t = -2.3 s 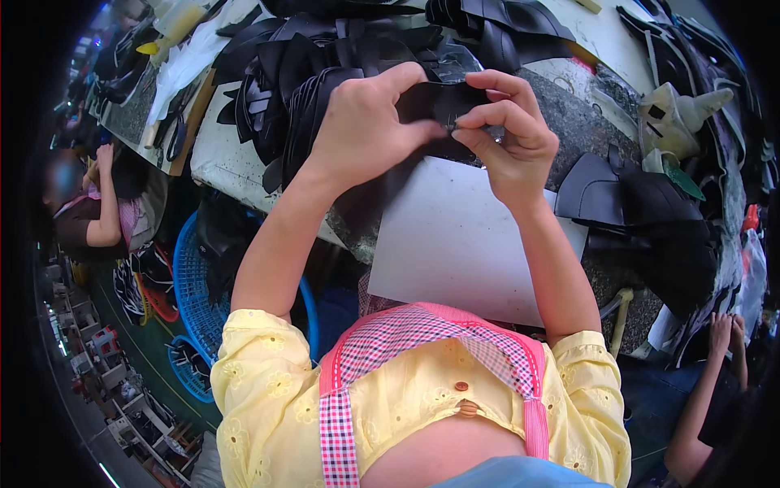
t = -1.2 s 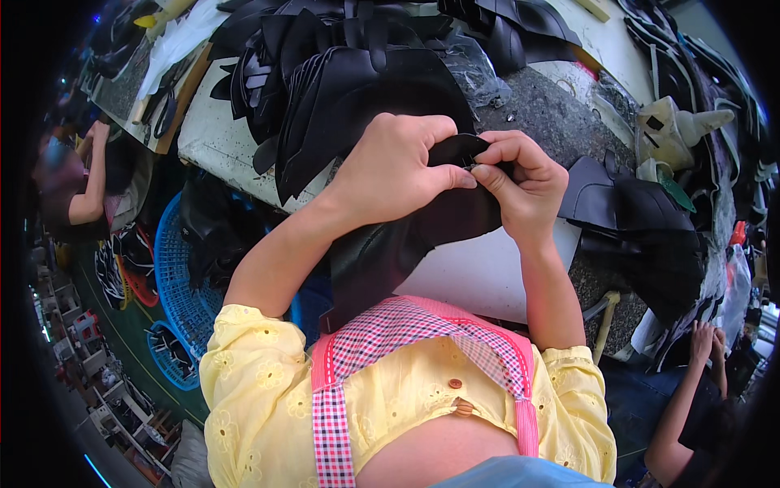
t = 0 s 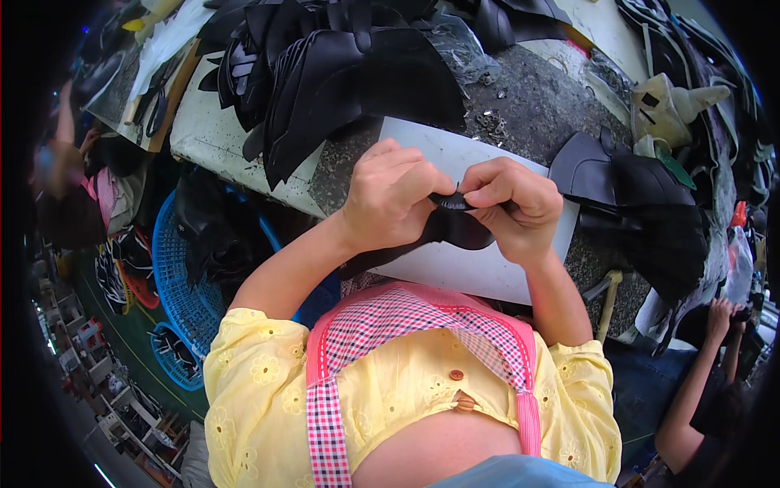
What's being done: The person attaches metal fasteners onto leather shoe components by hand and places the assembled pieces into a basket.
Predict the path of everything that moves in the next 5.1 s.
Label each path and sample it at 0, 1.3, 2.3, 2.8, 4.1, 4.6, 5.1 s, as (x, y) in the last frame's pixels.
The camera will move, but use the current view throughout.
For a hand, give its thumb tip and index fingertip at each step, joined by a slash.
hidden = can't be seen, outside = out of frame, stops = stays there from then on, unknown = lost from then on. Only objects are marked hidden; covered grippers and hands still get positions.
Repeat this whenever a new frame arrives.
black leather shoe piece: (433, 229) (127, 236) (208, 216) stops
black leather shoe piece: (360, 83) (360, 83) (360, 83) (389, 40) (376, 82) (376, 82) (389, 73)
small metal fastener: hidden hidden hidden hidden (470, 183) (475, 186) (477, 107)
left hand: (424, 189)/(438, 189) (105, 251)/(95, 238) (346, 162)/(357, 124) (392, 26)/outside (465, 170)/(468, 185) (472, 184)/(479, 182) (393, 62)/(384, 35)
right hand: (467, 197)/(480, 195) (414, 328)/(389, 325) (521, 85)/(516, 80) (497, 113)/(504, 108) (465, 190)/(476, 183) (464, 200)/(475, 189) (485, 108)/(482, 102)

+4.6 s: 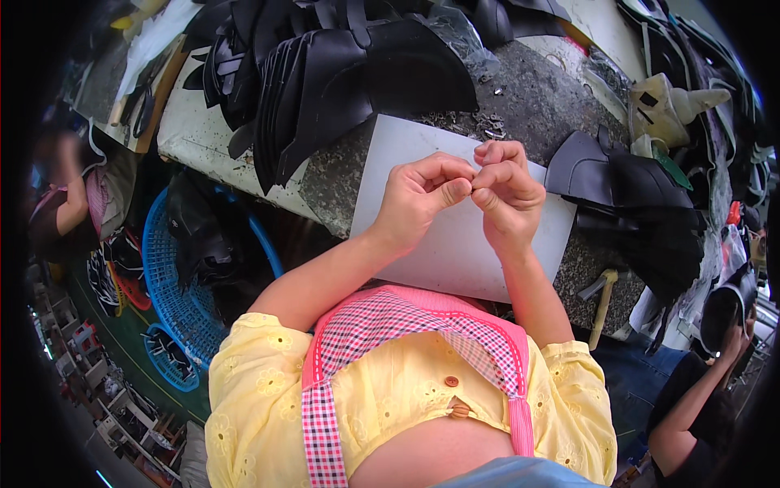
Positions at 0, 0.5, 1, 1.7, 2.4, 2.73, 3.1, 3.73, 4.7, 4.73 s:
black leather shoe piece: (366, 76) (382, 67) (409, 120) (410, 197) (456, 204) (448, 216) (386, 244) (146, 234) (191, 227) (191, 227)
small metal fastener: (472, 187) (475, 103) (461, 89) (468, 127) (472, 163) (460, 186) hidden hidden hidden hidden
left hand: (469, 185)/(476, 182) (386, 56)/(377, 27) (442, 94)/(438, 65) (459, 149)/(448, 121) (446, 175)/(453, 169) (433, 187)/(433, 187) (387, 220)/(375, 214) (128, 241)/(123, 239) (454, 172)/(462, 177) (452, 171)/(462, 181)
right hand: (460, 201)/(472, 190) (483, 105)/(480, 99) (466, 99)/(479, 86) (469, 138)/(482, 126) (478, 185)/(495, 177) (463, 211)/(480, 193) (403, 226)/(412, 208) (506, 110)/(516, 103) (465, 185)/(471, 182) (463, 187)/(468, 184)

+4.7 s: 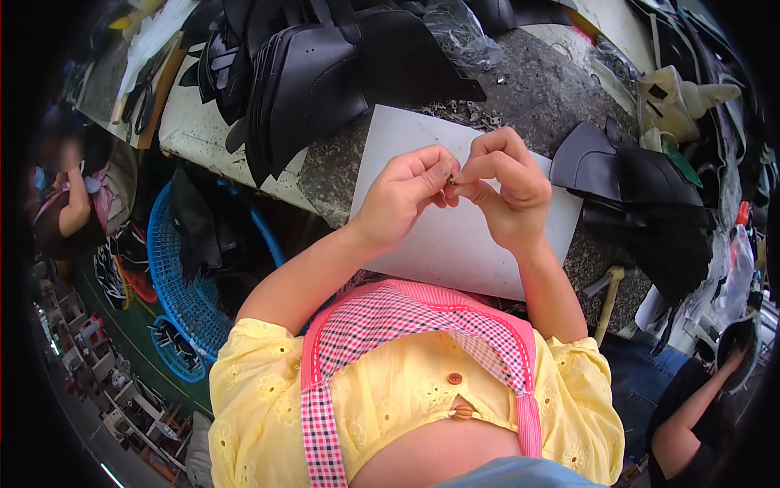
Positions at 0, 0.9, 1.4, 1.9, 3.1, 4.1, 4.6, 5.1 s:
black leather shoe piece with tab: (360, 71) (360, 71) (375, 65) (418, 77) (448, 184) (553, 28) outside outside
small metal fastener: (452, 181) (442, 169) (386, 118) (389, 130) hidden hidden hidden hidden
small metal fastener: hidden hidden hidden hidden hidden hidden (500, 82) (498, 162)
left hand: (449, 162)/(460, 172) (421, 146)/(418, 126) (331, 85)/(306, 55) (394, 153)/(385, 107) (419, 168)/(422, 169) outside (507, 85)/(506, 59) (495, 143)/(496, 153)
right hand: (461, 179)/(465, 176) (442, 171)/(446, 165) (395, 125)/(400, 110) (394, 134)/(407, 122) (464, 199)/(471, 188) (639, 101)/(656, 77) (507, 81)/(509, 76) (498, 162)/(511, 152)

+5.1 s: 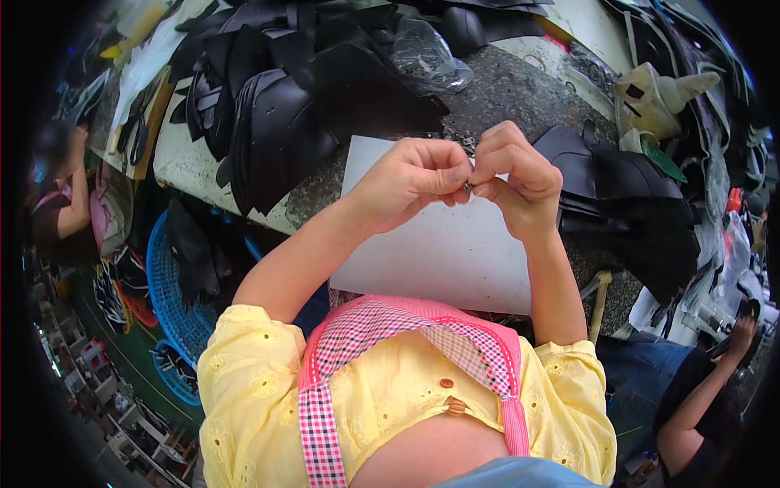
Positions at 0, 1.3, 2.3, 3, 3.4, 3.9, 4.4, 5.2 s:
black leather shoe piece with tab: (323, 110) (406, 110) (406, 145) (406, 201) (409, 211) (422, 208) (465, 12) (481, 13)
small metal fastener: (468, 187) (370, 156) (401, 177) (397, 174) (401, 183) hidden hidden hidden
left hand: (464, 169)/(466, 177) (348, 151)/(353, 134) (395, 191)/(395, 161) (372, 179)/(381, 176) (385, 190)/(383, 189) (415, 167)/(406, 160) outside (444, 169)/(444, 160)
right hand: (469, 186)/(480, 176) (376, 168)/(384, 151) (397, 179)/(413, 140) (417, 190)/(424, 176) (422, 211)/(434, 201) (434, 190)/(454, 164) (462, 118)/(452, 103) (458, 171)/(463, 159)

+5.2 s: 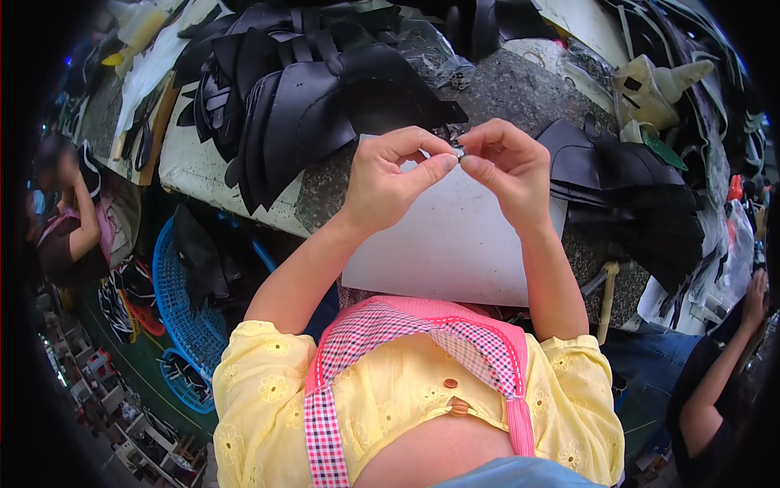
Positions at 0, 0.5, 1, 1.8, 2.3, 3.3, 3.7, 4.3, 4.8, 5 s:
black leather shoe piece with tab: (347, 98) (347, 98) (347, 98) (428, 106) (425, 122) (432, 148) (436, 178) (448, 209) (441, 207) (443, 205)
small metal fastener: (459, 154) (448, 197) (424, 174) (382, 141) (396, 158) (417, 180) (422, 178) (432, 174) hidden hidden
left hand: (448, 160)/(448, 152) (443, 189)/(452, 194) (415, 171)/(426, 165) (356, 124)/(361, 116) (376, 138)/(383, 151) (413, 187)/(412, 163) (392, 174)/(398, 161) (414, 177)/(414, 185) (421, 193)/(414, 189) (428, 189)/(419, 185)
right hand: (462, 162)/(466, 150) (446, 208)/(457, 194) (422, 186)/(431, 178) (384, 150)/(390, 136) (400, 161)/(410, 153) (420, 158)/(432, 112) (422, 181)/(438, 161) (442, 203)/(468, 185) (444, 206)/(456, 184) (443, 202)/(459, 180)

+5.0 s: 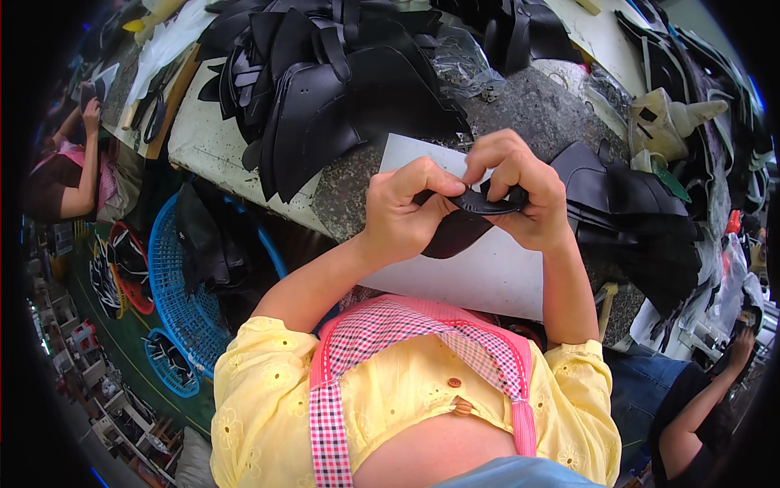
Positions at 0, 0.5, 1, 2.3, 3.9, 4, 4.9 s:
black leather shoe piece with tab: (469, 213) (522, 118) (531, 35) stops
black leather shoe piece with tab: (351, 101) (351, 101) (351, 101) (351, 101) (437, 95) (437, 96) (431, 138)
small metal fastener: hidden hidden hidden (495, 184) (413, 133) (413, 135) (430, 164)
left hand: (461, 197)/(455, 192) (495, 83)/(491, 70) (496, 80)/(499, 62) (487, 185)/(486, 181) (387, 106)/(383, 85) (395, 114)/(394, 99) (427, 173)/(420, 151)
right hand: (475, 211)/(498, 192) (603, 134)/(624, 118) (499, 149)/(501, 137) (496, 191)/(505, 172) (416, 143)/(425, 131) (417, 142)/(428, 131) (432, 138)/(466, 74)

